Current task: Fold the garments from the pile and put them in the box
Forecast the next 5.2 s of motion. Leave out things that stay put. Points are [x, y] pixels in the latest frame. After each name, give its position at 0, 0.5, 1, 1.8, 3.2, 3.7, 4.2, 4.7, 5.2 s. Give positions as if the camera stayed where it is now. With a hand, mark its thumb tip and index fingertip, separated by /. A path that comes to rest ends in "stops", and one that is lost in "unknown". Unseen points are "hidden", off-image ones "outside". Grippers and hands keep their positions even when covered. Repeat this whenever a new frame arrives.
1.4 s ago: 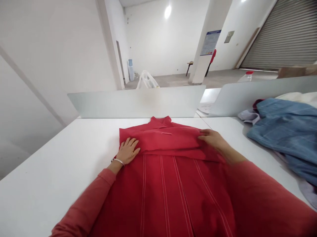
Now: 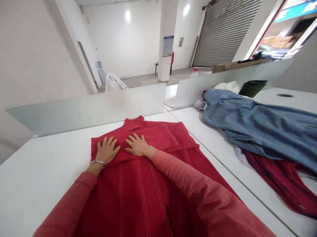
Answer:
red jacket with white stitching: [141, 171] [146, 176] [149, 192] [153, 188] [155, 204] [150, 152] [147, 150] [146, 155] [144, 155]
left hand: [118, 145]/[116, 139] [118, 150]/[116, 142] [79, 182]/[82, 166] outside unknown
right hand: [125, 147]/[125, 139] [161, 136]/[163, 130] unknown

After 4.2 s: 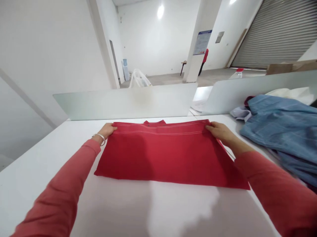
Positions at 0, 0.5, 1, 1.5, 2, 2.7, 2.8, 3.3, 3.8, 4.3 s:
red jacket with white stitching: [163, 153] [161, 157] [159, 156] [150, 156] [154, 148] [162, 160] [163, 170] [181, 213] [177, 198] [172, 197]
left hand: [118, 129]/[119, 130] [119, 134]/[119, 131] [118, 133]/[117, 131] [118, 131]/[116, 128] [173, 173]/[171, 163] [159, 193]/[166, 189] [150, 204]/[159, 200] [159, 170]/[156, 154] [165, 170]/[159, 154] [164, 171]/[160, 154]
right hand: [205, 127]/[204, 130] [200, 135]/[202, 135] [202, 135]/[202, 134] [202, 132]/[202, 132] [216, 139]/[222, 143] [226, 185]/[228, 172] [232, 208]/[232, 192] outside outside [183, 168]/[188, 169]

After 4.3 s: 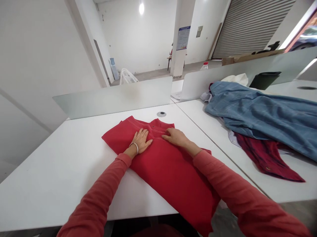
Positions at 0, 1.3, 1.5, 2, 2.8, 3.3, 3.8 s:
left hand: [151, 140]/[148, 131] [151, 127]/[152, 127] [155, 126]/[155, 126] [162, 136]/[161, 130] [161, 134]/[161, 127] [145, 148]/[145, 142] [148, 153]/[149, 145]
right hand: [163, 135]/[167, 136] [169, 136]/[168, 135] [169, 136]/[168, 135] [171, 135]/[169, 135] [245, 170]/[242, 166] [235, 191]/[236, 188] [202, 208]/[196, 221]

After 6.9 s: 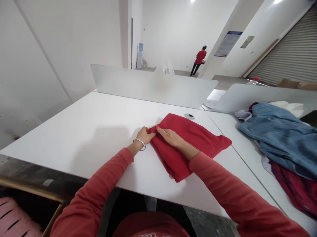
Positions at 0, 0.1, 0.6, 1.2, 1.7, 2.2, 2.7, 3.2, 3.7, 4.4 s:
red jacket with white stitching: [187, 142] [188, 142] [187, 140] [187, 139] [189, 140] [183, 140] [178, 144] stops
right hand: [158, 128]/[156, 136] [158, 134]/[157, 138] [161, 148]/[162, 139] [165, 148]/[165, 138] [166, 152]/[167, 143] [181, 132]/[180, 124] [179, 129]/[177, 124] [188, 133]/[186, 126] [192, 148]/[189, 140] [198, 149]/[192, 142]

